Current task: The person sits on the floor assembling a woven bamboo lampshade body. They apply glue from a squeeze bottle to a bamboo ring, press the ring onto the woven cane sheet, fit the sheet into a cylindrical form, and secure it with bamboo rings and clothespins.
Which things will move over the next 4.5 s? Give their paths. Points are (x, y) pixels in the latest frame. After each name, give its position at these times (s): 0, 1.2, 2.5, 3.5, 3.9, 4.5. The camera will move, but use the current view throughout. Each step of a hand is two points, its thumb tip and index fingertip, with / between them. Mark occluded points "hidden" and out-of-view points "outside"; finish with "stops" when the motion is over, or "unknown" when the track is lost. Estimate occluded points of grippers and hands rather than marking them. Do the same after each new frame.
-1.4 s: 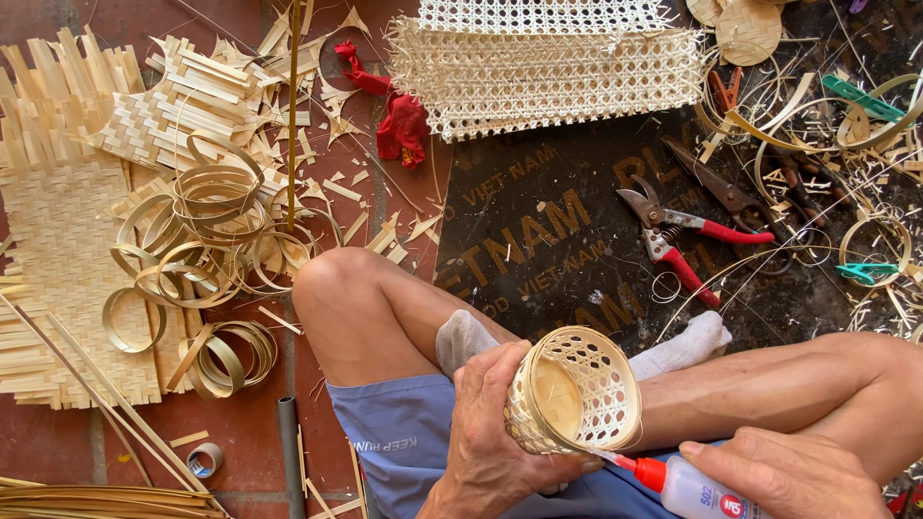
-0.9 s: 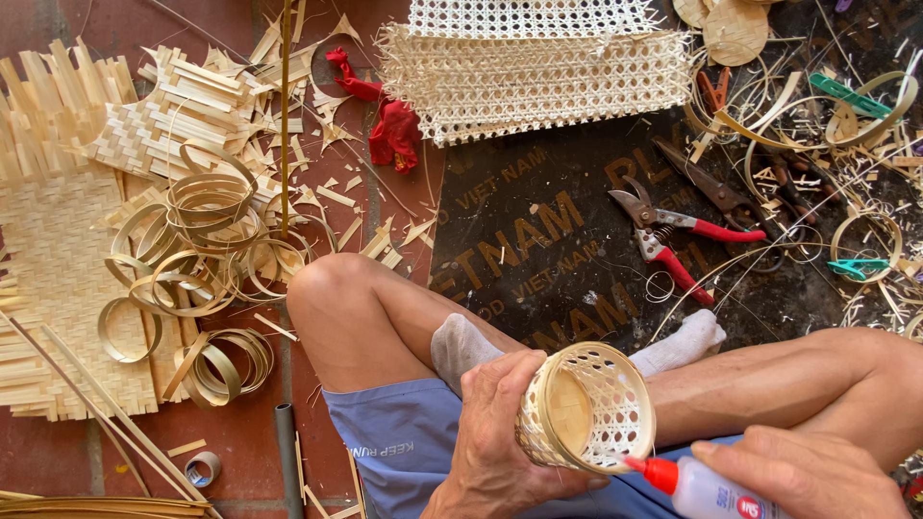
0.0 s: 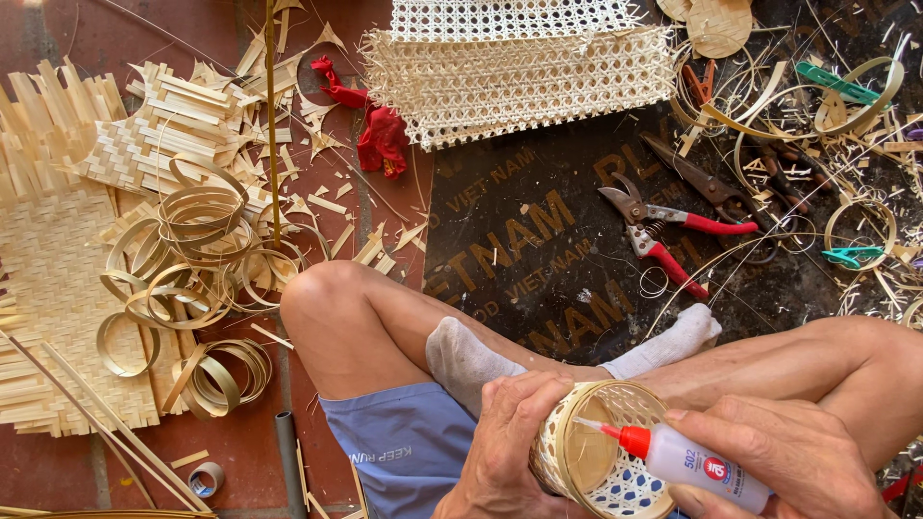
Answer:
small woven cane basket with bamboo rims: (603, 450) (598, 474) (603, 456) (547, 344) (570, 360) (561, 357)
white glue bottle with red cap: (692, 461) (614, 447) (612, 481) (660, 424) (633, 437) (651, 450)
left hand: (613, 497)/(568, 382) (608, 510)/(576, 394) (595, 449)/(560, 397) (483, 348)/(574, 331) (497, 360)/(600, 353) (485, 372)/(595, 353)
right hand: (680, 488)/(681, 415) (668, 509)/(639, 453) outside/(648, 482) (664, 443)/(694, 388) (634, 466)/(653, 408) (673, 487)/(677, 423)

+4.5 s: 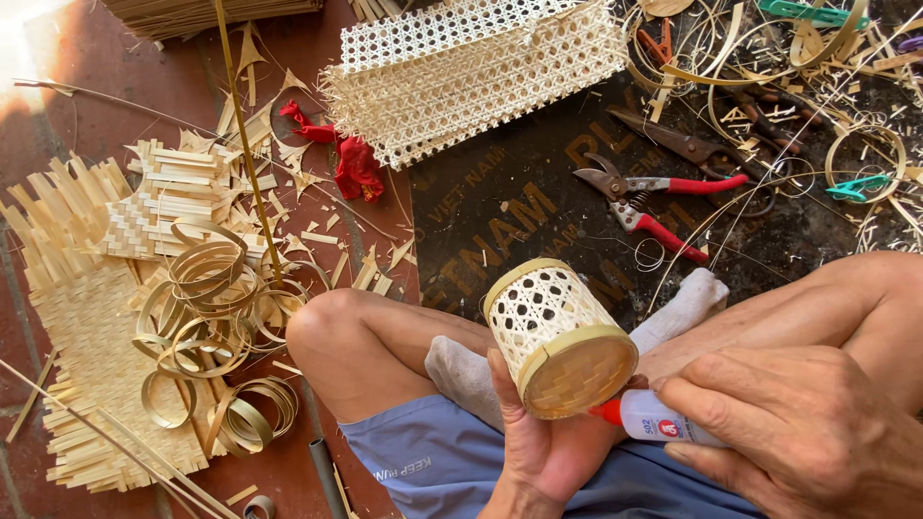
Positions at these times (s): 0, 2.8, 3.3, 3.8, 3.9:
white glue bottle with red cap: (656, 418) outside outside outside outside
green clothespin: (810, 13) (810, 13) (810, 13) (810, 13) (829, 29)
left hand: (482, 365)/(596, 329) (558, 342)/(558, 331) unknown
right hand: (689, 453)/(679, 387) outside outside (857, 34)/(885, 32) (885, 38)/(890, 44)

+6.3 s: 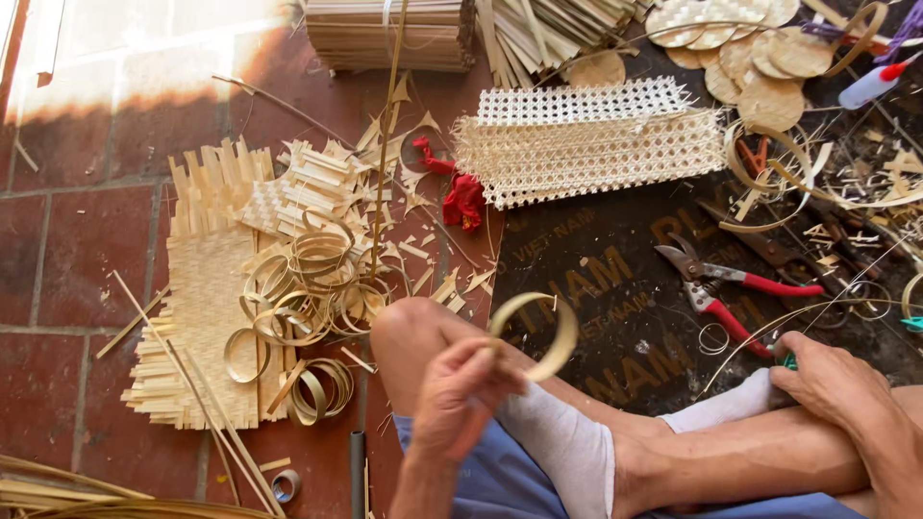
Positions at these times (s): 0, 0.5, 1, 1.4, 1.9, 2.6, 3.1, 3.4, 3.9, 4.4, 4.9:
green clothespin: (789, 362) (880, 316) (894, 367) stops
bamboo ring: (532, 336) (426, 236) (419, 229) stops
woven cane sheet: (594, 156) (594, 156) (594, 156) (594, 156) (542, 240) (544, 132) (519, 291) (511, 293) (487, 307) (481, 314) (466, 287)
woven cane sheet: hidden hidden hidden hidden (536, 166) (600, 120) stops
dark metal scissors: (772, 252) (772, 252) (772, 252) (772, 252) (772, 252) (772, 252) (782, 238) (837, 205) outside (831, 311) (632, 335)
left hand: (482, 351)/(498, 344) (434, 255)/(435, 257) (492, 273)/(488, 258) (558, 318)/(568, 310) (582, 275)/(588, 267) (603, 178)/(601, 189) (581, 308)/(591, 312) (579, 307)/(589, 315) (562, 301)/(571, 306) (556, 294)/(565, 300) (562, 265)/(563, 258)
right hand: (781, 370)/(789, 345) (853, 313)/(889, 304) (765, 245)/(762, 247) (716, 173)/(719, 174) (652, 302)/(653, 287) (774, 310)/(796, 275) (802, 264)/(794, 231) (835, 226)/(848, 220) outside outside (611, 366)/(612, 312)

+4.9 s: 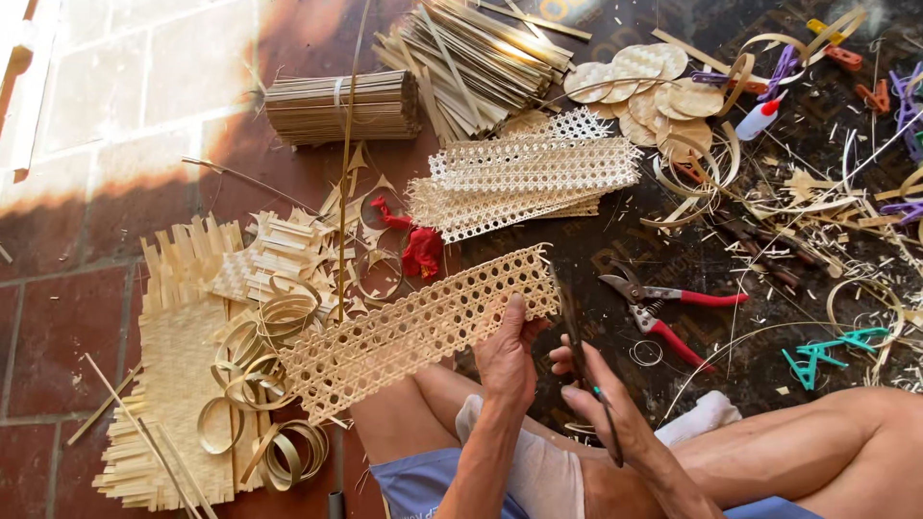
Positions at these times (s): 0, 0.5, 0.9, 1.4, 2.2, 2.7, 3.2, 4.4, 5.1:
woven cane sheet: (421, 332) (432, 339) (428, 346) (418, 364) (370, 383) (463, 384) (484, 444) (498, 441) (457, 414)
dark metal scissors: (581, 360) (579, 352) (576, 350) (552, 338) (606, 315) (633, 283) stops
left hand: (514, 302)/(516, 295) (531, 304)/(537, 312) (527, 312)/(524, 306) (512, 324)/(509, 319) (464, 340)/(469, 345) (535, 370)/(552, 369) (452, 413)/(462, 383) (497, 485)/(495, 463) (459, 470)/(445, 431)
right hand: (572, 393)/(568, 341) (567, 385)/(555, 347) (567, 380)/(560, 359) (544, 363)/(540, 357) (615, 353)/(625, 304) (572, 380)/(571, 361) unknown

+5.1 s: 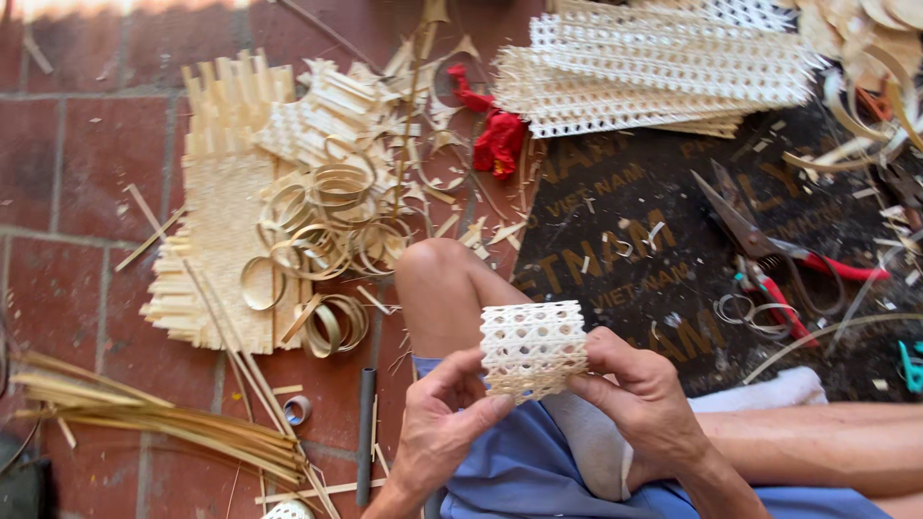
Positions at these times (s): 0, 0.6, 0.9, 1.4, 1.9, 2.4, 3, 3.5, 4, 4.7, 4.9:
woven cane sheet: (532, 347) (451, 367) (443, 352) (424, 306) (417, 302) (426, 312) (461, 364) (446, 364) (437, 338) (446, 347) (452, 336)
left hand: (509, 396)/(500, 355) (436, 405)/(448, 392) (441, 390)/(443, 371) (417, 336)/(420, 314) (405, 320)/(416, 306) (416, 343)/(424, 334) (442, 399)/(447, 385) (431, 392)/(436, 376) (426, 358)/(433, 343) (467, 399)/(406, 311) (469, 373)/(424, 301)
right hand: (565, 380)/(551, 358) (500, 376)/(502, 371) (488, 375)/(479, 361) (451, 301)/(461, 315) (447, 309)/(436, 269) (452, 329)/(464, 334) (502, 375)/(482, 365) (490, 365)/(473, 354) (486, 339)/(471, 333) (446, 363)/(446, 367) (446, 346)/(455, 350)

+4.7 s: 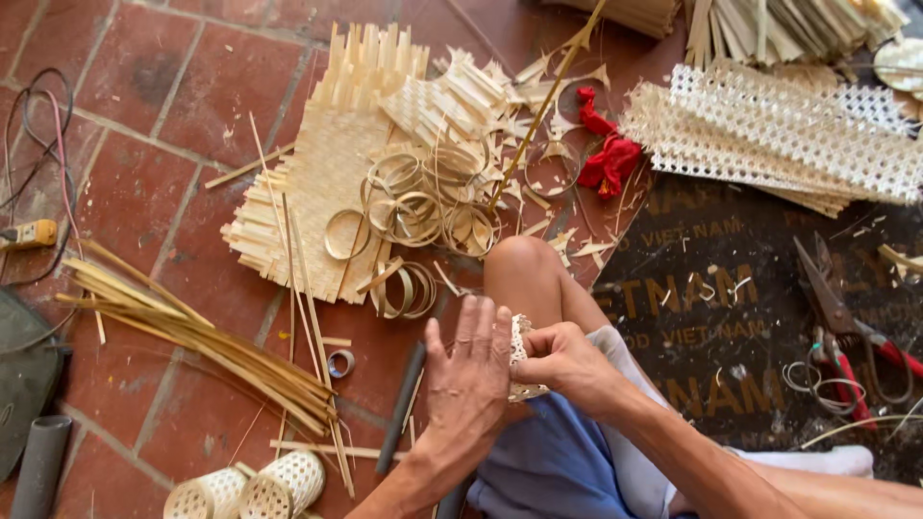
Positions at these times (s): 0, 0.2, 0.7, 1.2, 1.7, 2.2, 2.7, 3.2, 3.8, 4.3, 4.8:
bamboo ring: (549, 167) (549, 167) (549, 167) (549, 167) (564, 196) (581, 302) (497, 339) (490, 343) (496, 332) (482, 401) (493, 386)
woven cane sheet: (519, 356) (522, 348) (521, 353) (526, 359) (505, 346) (502, 338) (498, 344) (496, 351) (502, 338) (492, 396) (514, 402)
left hand: (524, 412)/(497, 312) (525, 389)/(507, 307) (536, 380)/(498, 312) (549, 389)/(492, 315) (535, 388)/(474, 302) (532, 378)/(474, 298) (526, 383)/(464, 313) (531, 390)/(462, 319) (530, 362)/(470, 312) (483, 433)/(483, 401) (494, 427)/(488, 418)
right hand: (514, 372)/(513, 376) (515, 355)/(523, 362) (510, 363)/(519, 367) (549, 279)/(550, 275) (578, 226)/(576, 224) (629, 302)/(613, 299) (518, 313)/(515, 304) (515, 325)/(517, 326) (500, 375)/(507, 359) (503, 424)/(514, 412) (498, 161)/(500, 161)

